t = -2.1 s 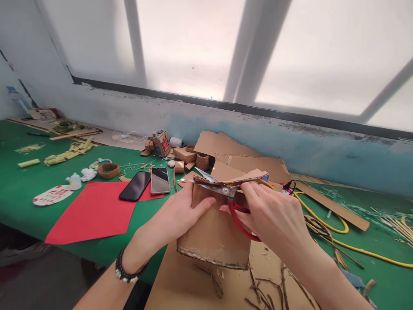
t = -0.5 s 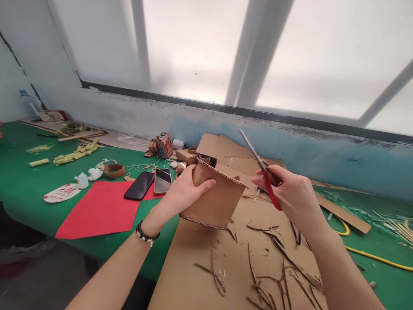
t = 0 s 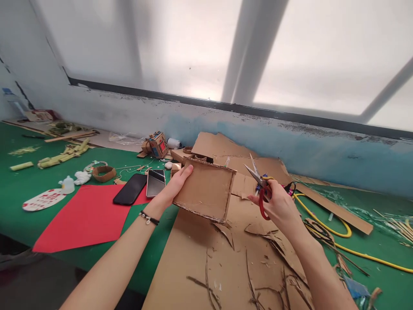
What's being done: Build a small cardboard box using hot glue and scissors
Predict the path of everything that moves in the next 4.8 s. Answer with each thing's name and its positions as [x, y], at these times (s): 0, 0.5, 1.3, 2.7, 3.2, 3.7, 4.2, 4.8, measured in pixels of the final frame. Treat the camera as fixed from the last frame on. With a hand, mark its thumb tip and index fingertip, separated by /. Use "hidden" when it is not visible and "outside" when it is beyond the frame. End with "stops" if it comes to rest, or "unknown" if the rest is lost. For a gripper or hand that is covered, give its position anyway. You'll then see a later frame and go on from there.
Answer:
small cardboard box: [205, 189] [204, 179] [207, 178] hidden [207, 181] stops
scissors with red and yellow handles: [261, 183] [254, 180] [255, 160] [240, 169] [241, 169] [244, 168] [239, 168] [243, 168]
right hand: [246, 193]/[262, 191] [239, 188]/[252, 186] [241, 171]/[258, 169] [237, 174]/[247, 174] [239, 171]/[249, 173] [245, 170]/[253, 173] [237, 172]/[247, 172] [242, 175]/[249, 169]

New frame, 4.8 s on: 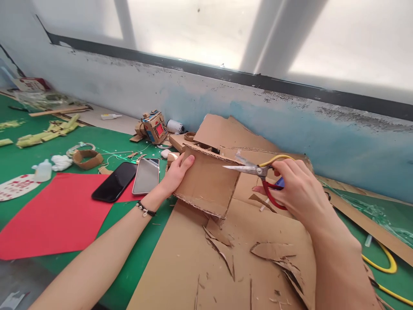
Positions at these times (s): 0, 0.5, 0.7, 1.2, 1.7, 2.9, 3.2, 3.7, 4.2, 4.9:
small cardboard box: [206, 181] [207, 179] [206, 178] [206, 178] [207, 177] [210, 174] stops
scissors with red and yellow handles: [260, 171] [260, 171] [258, 171] [256, 170] [254, 170] [253, 173] [252, 173] [251, 175] stops
left hand: [196, 154]/[198, 156] [195, 155]/[197, 154] [194, 155]/[196, 154] [195, 156]/[196, 154] [196, 159]/[195, 153] [199, 165]/[192, 152] [202, 167]/[191, 148] [199, 166]/[192, 148] [204, 171]/[194, 148] [203, 170]/[193, 146]
right hand: [258, 181]/[269, 172] [259, 178]/[269, 170] [257, 177]/[268, 173] [253, 177]/[265, 171] [252, 175]/[265, 172] [263, 172]/[267, 175] [264, 173]/[266, 174] [268, 172]/[267, 178] [266, 175]/[264, 173] [265, 173]/[266, 181]

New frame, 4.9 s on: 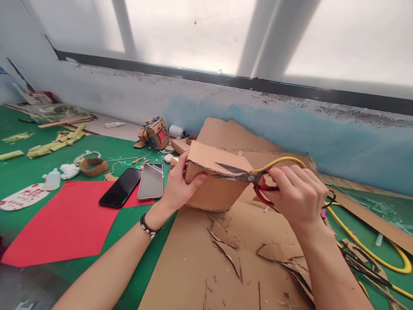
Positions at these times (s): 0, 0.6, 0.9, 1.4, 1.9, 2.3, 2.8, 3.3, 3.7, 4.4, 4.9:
left hand: [206, 173]/[196, 150] [204, 172]/[196, 151] [201, 170]/[194, 151] [202, 171]/[194, 149] [202, 171]/[195, 152] [202, 171]/[194, 149] [204, 172]/[194, 148] [205, 174]/[195, 151] [206, 175]/[197, 150] [206, 178]/[200, 149] [209, 184]/[203, 156]
right hand: [268, 173]/[269, 181] [256, 187]/[260, 176] [258, 188]/[260, 176] [260, 185]/[261, 174] [264, 185]/[266, 180] [263, 183]/[261, 176] [264, 181]/[267, 183] [265, 181]/[263, 172] [270, 184]/[271, 185] [264, 185]/[267, 183] [262, 189]/[268, 186]

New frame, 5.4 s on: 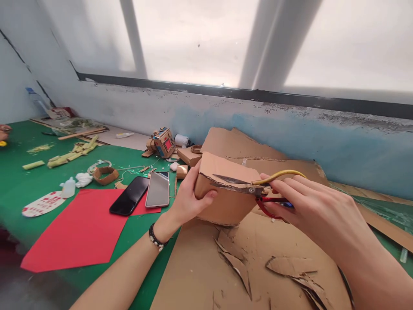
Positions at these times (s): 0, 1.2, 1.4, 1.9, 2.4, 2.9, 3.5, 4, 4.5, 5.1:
small cardboard box: [225, 189] [227, 187] [228, 186] [227, 185] [229, 185] [228, 183] [227, 183] [225, 177] [221, 172] [219, 183]
scissors with red and yellow handles: [254, 190] [250, 194] [251, 193] [244, 194] [241, 196] [239, 196] [238, 195] [267, 171] [261, 170] [255, 173]
left hand: [216, 191]/[210, 166] [219, 197]/[206, 160] [221, 198]/[207, 160] [220, 195]/[205, 160] [223, 197]/[207, 165] [224, 197]/[206, 165] [224, 198]/[209, 165] [205, 208]/[201, 159] [215, 195]/[181, 159] [211, 182]/[190, 156]
right hand: [269, 194]/[277, 197] [263, 195]/[271, 197] [263, 195]/[266, 192] [259, 198]/[265, 197] [256, 201]/[264, 201] [251, 201]/[258, 197] [250, 203]/[258, 196] [269, 188]/[272, 183] [250, 181]/[253, 181] [249, 178]/[249, 188]

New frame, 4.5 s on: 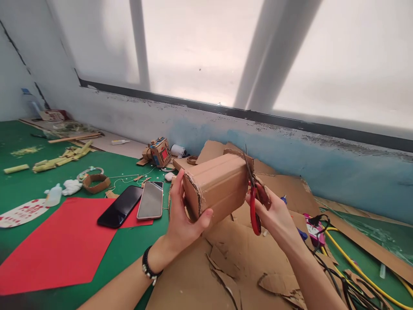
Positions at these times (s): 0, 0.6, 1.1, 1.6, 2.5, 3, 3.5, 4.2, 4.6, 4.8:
small cardboard box: [217, 185] [215, 195] [215, 195] [220, 190] [225, 188] [221, 193] [216, 182] [218, 186] [222, 188] [222, 189]
scissors with red and yellow handles: [254, 184] [248, 187] [247, 185] [255, 184] [262, 182] [278, 182] [269, 184] [268, 187] [267, 183] [267, 183]
left hand: [210, 208]/[179, 171] [207, 195]/[188, 168] [210, 199]/[187, 170] [217, 210]/[191, 173] [220, 217]/[199, 180] [212, 206]/[189, 170] [208, 209]/[190, 181] [209, 215]/[194, 187] [215, 217]/[203, 194] [215, 218]/[201, 193]
right hand: [244, 194]/[246, 194] [243, 192]/[243, 202] [241, 194]/[241, 196] [244, 191]/[245, 189] [251, 189]/[255, 196] [264, 188]/[266, 188] [262, 200]/[274, 201] [261, 197]/[273, 204] [260, 195]/[276, 202] [258, 194]/[275, 203]

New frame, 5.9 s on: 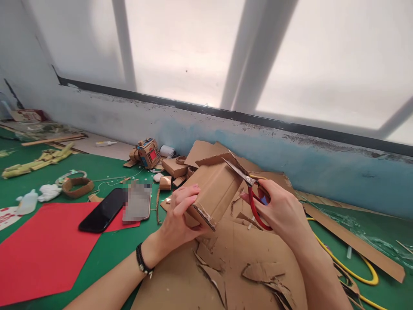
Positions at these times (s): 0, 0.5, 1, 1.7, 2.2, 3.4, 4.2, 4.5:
small cardboard box: [213, 191] [213, 192] [211, 193] [208, 194] [204, 177] [201, 180] [196, 175] [196, 176]
scissors with red and yellow handles: [249, 182] [249, 181] [250, 183] [251, 185] [248, 180] [263, 179] [242, 183] [242, 185]
left hand: [207, 220]/[198, 199] [209, 221]/[201, 202] [206, 219]/[202, 200] [205, 218]/[212, 205] [178, 179]/[178, 171] [189, 186]/[173, 174] [186, 184]/[169, 170] [186, 184]/[167, 170]
right hand: [243, 191]/[255, 197] [242, 189]/[255, 199] [244, 190]/[256, 196] [244, 190]/[261, 200] [243, 185]/[253, 193] [251, 181]/[253, 190] [238, 193]/[247, 191] [240, 193]/[250, 195]

